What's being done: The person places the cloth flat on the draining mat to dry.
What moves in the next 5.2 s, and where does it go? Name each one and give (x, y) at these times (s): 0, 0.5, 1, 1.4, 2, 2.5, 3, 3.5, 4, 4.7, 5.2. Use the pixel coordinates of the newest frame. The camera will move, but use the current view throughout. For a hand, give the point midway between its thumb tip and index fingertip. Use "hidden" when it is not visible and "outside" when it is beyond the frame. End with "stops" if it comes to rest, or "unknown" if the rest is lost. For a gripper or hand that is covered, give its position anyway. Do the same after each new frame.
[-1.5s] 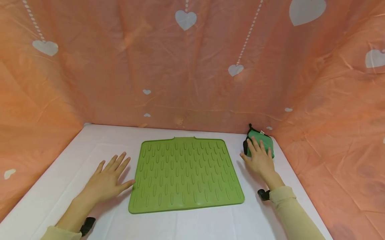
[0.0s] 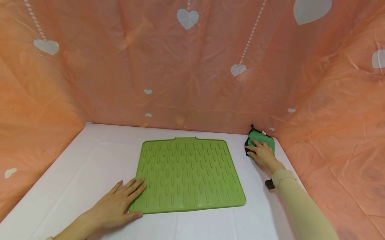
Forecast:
green cloth with black trim: (260, 142) (259, 141) (261, 139) (258, 135) (221, 141) (192, 159) (188, 172) (189, 172) (190, 175) stops
right hand: (244, 149) (248, 148) (254, 143) (252, 140) (219, 151) (191, 170) (180, 190) (179, 191) (194, 166) (200, 160) (199, 161)

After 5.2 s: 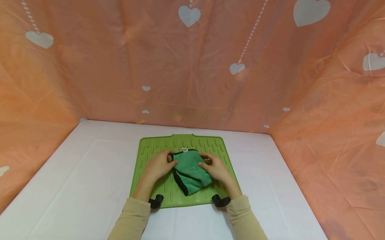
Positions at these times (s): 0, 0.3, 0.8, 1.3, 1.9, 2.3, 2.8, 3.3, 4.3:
green cloth with black trim: (191, 171) (192, 169) (178, 166) (162, 172) (162, 175) (166, 175) (166, 175) (166, 175) (183, 162)
left hand: (174, 158) (176, 151) (159, 142) (144, 147) (144, 153) (145, 152) (145, 152) (146, 152) (153, 140)
right hand: (197, 159) (199, 157) (185, 158) (167, 174) (166, 176) (182, 161) (180, 165) (181, 169) (206, 150)

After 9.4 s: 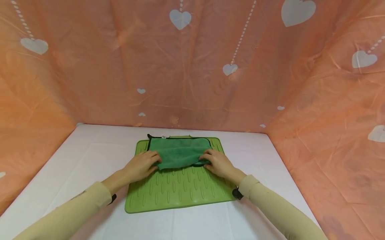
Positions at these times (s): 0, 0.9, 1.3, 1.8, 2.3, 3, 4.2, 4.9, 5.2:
green cloth with black trim: (180, 153) (182, 151) (182, 152) (182, 152) (182, 152) (181, 153) (182, 167) (183, 171) (182, 171)
left hand: (157, 167) (156, 145) (157, 149) (156, 148) (156, 163) (150, 163) (152, 192) (149, 207) (152, 171)
right hand: (199, 163) (209, 146) (210, 151) (210, 151) (202, 165) (202, 166) (215, 185) (215, 196) (210, 165)

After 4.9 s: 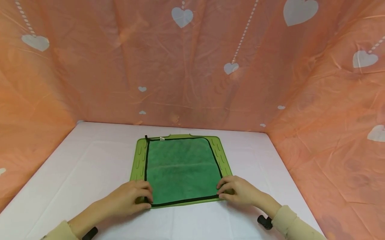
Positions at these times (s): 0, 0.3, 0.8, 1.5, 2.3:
left hand: (150, 205) (152, 169) (153, 151) (154, 147) (173, 171)
right hand: (215, 194) (210, 163) (206, 147) (206, 147) (205, 144)

